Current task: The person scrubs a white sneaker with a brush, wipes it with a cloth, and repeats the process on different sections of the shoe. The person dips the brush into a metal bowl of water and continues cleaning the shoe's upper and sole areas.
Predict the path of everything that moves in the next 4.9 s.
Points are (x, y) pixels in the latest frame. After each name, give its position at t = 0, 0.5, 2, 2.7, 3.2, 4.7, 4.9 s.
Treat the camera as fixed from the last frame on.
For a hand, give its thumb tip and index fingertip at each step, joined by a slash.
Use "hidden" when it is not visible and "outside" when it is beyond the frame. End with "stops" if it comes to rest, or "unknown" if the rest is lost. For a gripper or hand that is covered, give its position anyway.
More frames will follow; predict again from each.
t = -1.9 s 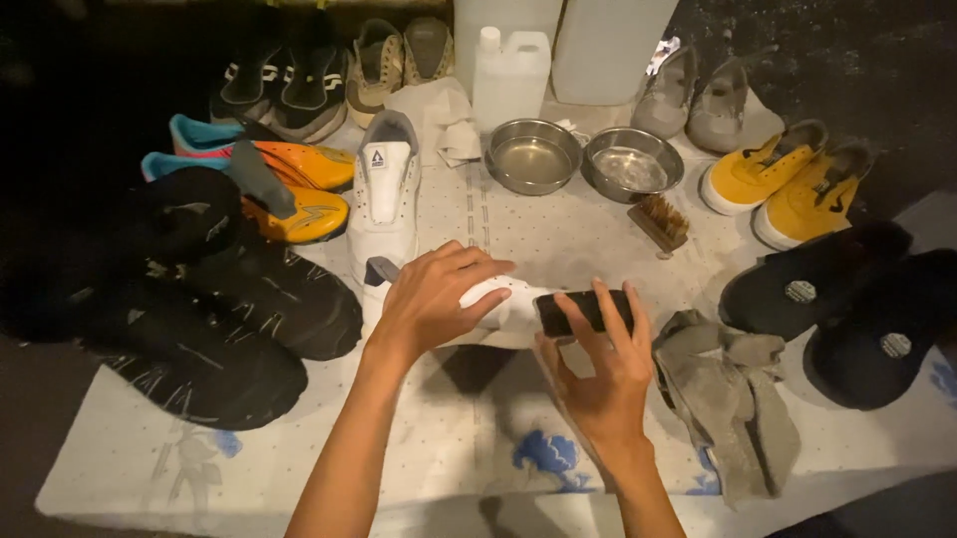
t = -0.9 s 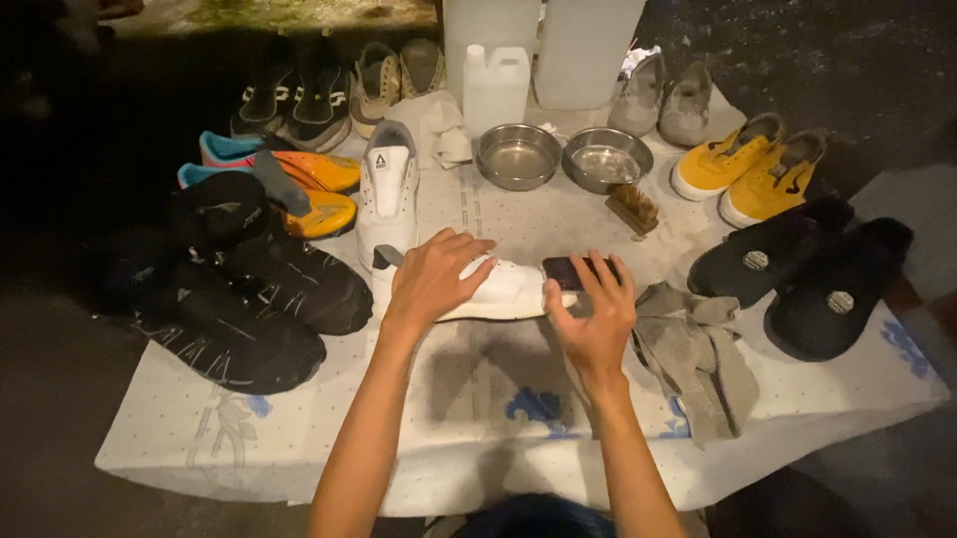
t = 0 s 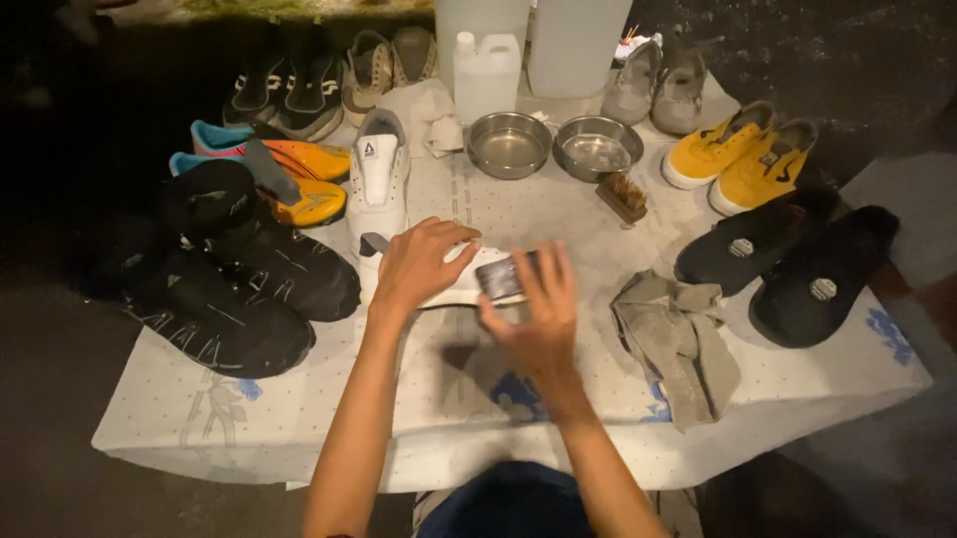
black brush with white bristles: (516, 275) (571, 259) (550, 263) (528, 268) (563, 252) (579, 272) (577, 273)
right hand: (484, 299)/(514, 252) (531, 267)/(574, 239) (516, 284)/(535, 248) (505, 291)/(520, 255) (531, 262)/(554, 235) (564, 276)/(565, 248) (569, 275)/(566, 247)

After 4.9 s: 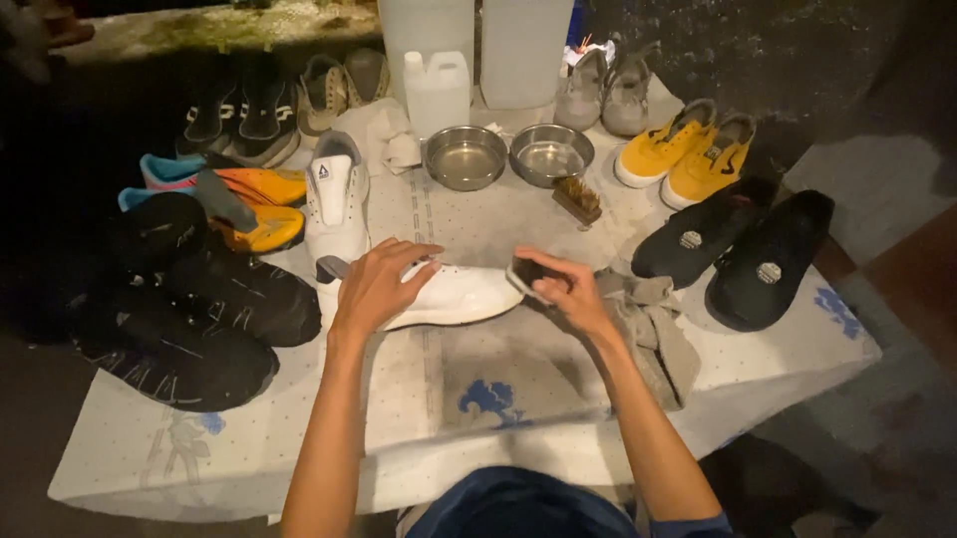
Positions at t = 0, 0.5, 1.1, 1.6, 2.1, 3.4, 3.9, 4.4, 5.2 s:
black brush with white bristles: (537, 278) (536, 272) (537, 263) (536, 269) (537, 268) (505, 276) (533, 281) (528, 272) (527, 264)
right hand: (528, 280)/(524, 254) (513, 286)/(517, 251) (521, 269)/(529, 243) (522, 269)/(522, 248) (522, 273)/(528, 247) (488, 292)/(487, 261) (524, 273)/(516, 256) (523, 260)/(508, 248) (512, 270)/(508, 249)

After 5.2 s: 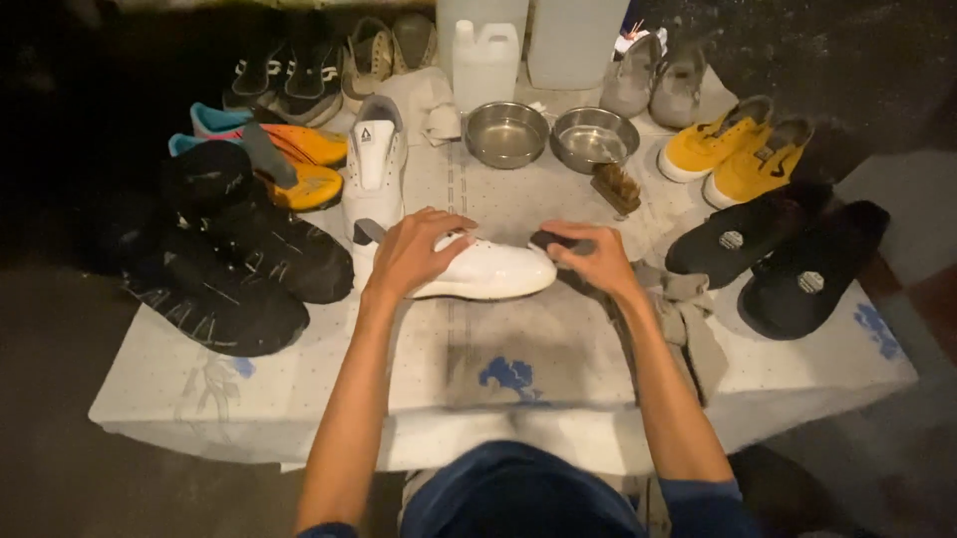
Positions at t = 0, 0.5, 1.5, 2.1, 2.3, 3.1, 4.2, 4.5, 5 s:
black brush with white bristles: (561, 247) (571, 250) (527, 253) (570, 241) (542, 250) (558, 247) (533, 237) (564, 238) (573, 241)
right hand: (545, 250)/(543, 229) (546, 260)/(554, 231) (487, 267)/(504, 235) (536, 249)/(567, 223) (522, 259)/(535, 225) (549, 240)/(539, 225) (499, 256)/(522, 226) (527, 248)/(556, 223) (545, 254)/(570, 224)

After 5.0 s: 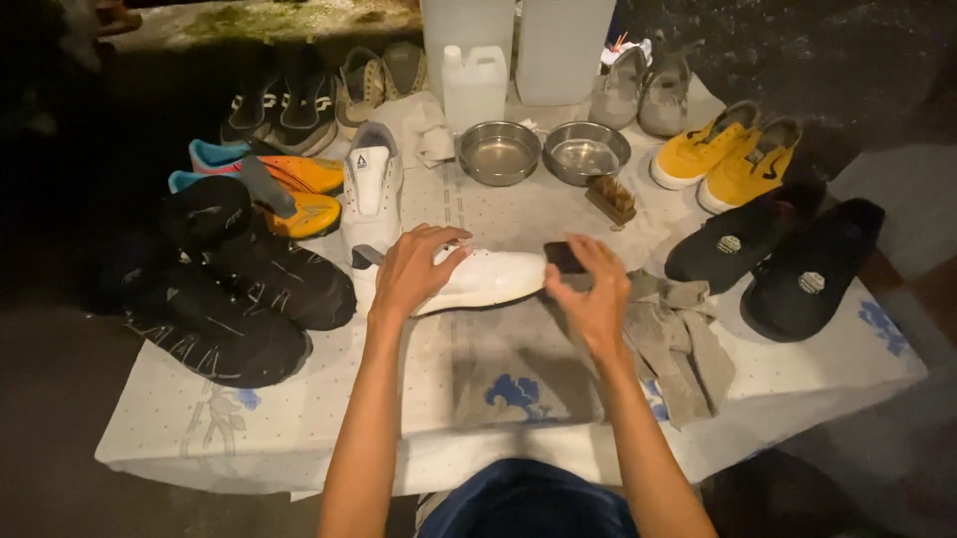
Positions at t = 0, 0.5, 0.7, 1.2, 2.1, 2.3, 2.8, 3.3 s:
black brush with white bristles: (573, 257) (602, 235) (604, 241) (606, 254) stops
grey cloth: (677, 341) (677, 341) (677, 341) (677, 341) (506, 304) (514, 317) (509, 308) (534, 289)
left hand: (466, 249)/(471, 239) (464, 247)/(472, 239) (467, 250)/(474, 242) (467, 250)/(472, 243) (472, 295)/(482, 281) (477, 298)/(486, 259) (479, 304)/(484, 258) (485, 329)/(487, 260)
right hand: (546, 270)/(569, 239) (636, 219)/(630, 233) (637, 227)/(620, 235) (616, 309)/(644, 266) (492, 322)/(479, 287) (505, 329)/(488, 312) (502, 335)/(505, 340) (536, 282)/(524, 259)

